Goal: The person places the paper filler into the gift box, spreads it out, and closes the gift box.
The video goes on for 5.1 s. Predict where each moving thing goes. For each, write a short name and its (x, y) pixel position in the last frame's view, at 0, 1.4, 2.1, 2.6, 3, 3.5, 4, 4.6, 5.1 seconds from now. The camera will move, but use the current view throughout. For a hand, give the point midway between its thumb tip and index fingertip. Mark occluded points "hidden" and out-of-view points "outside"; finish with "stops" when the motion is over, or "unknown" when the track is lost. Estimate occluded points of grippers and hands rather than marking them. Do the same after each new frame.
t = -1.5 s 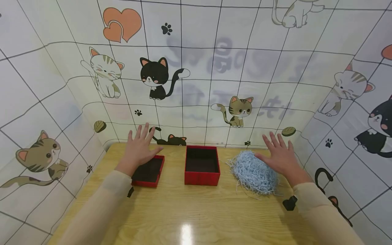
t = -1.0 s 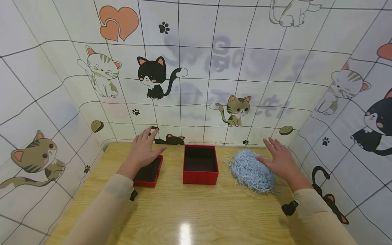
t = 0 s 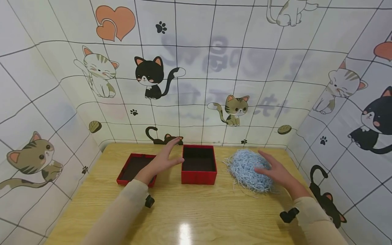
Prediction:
light blue shredded paper filler: (250, 171) (250, 171) (248, 170) (248, 170) (248, 170) (250, 168) (252, 161) (254, 153) (248, 146)
left hand: (184, 149) (191, 157) stops
right hand: (259, 160) (255, 170) (256, 170) (256, 170) (257, 170) (260, 166) (261, 158) (264, 151) (259, 145)

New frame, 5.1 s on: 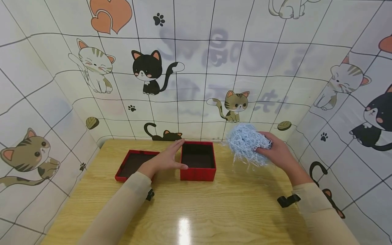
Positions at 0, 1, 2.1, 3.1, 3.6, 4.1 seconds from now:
light blue shredded paper filler: (248, 143) (223, 140) (196, 153) (194, 156) (194, 157) (191, 157)
right hand: (259, 141) (232, 136) (203, 150) (198, 155) (191, 157) (191, 159)

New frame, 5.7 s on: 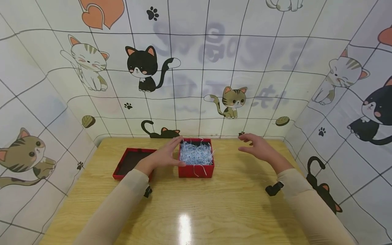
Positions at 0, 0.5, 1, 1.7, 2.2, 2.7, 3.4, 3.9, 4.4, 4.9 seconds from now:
right hand: (241, 143) (255, 147) (252, 149) (250, 153) (252, 154) (251, 148) (244, 139) (229, 131) (212, 130) (198, 138)

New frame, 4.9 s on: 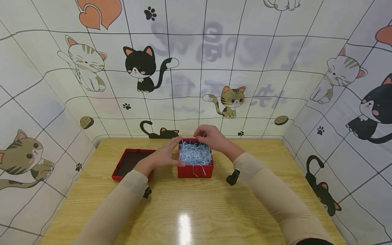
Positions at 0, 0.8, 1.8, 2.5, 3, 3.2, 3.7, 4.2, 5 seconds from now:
right hand: (197, 138) (194, 149) (222, 145) (256, 163) (259, 176) stops

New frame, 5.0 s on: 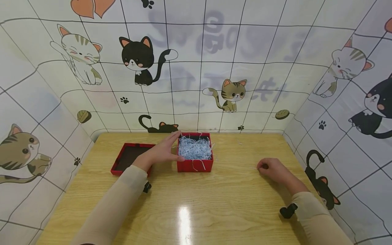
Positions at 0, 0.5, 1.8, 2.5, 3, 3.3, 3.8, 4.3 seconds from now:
right hand: (261, 170) (261, 165) (206, 135) (198, 135) (221, 131) (236, 133) (242, 138) (241, 141)

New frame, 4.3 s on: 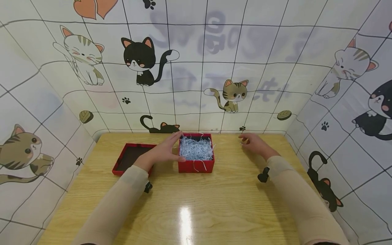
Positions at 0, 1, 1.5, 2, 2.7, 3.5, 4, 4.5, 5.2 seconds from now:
right hand: (243, 142) (243, 145) (243, 145) (240, 138) (213, 136) (199, 137) (200, 142) (193, 152) (190, 150)

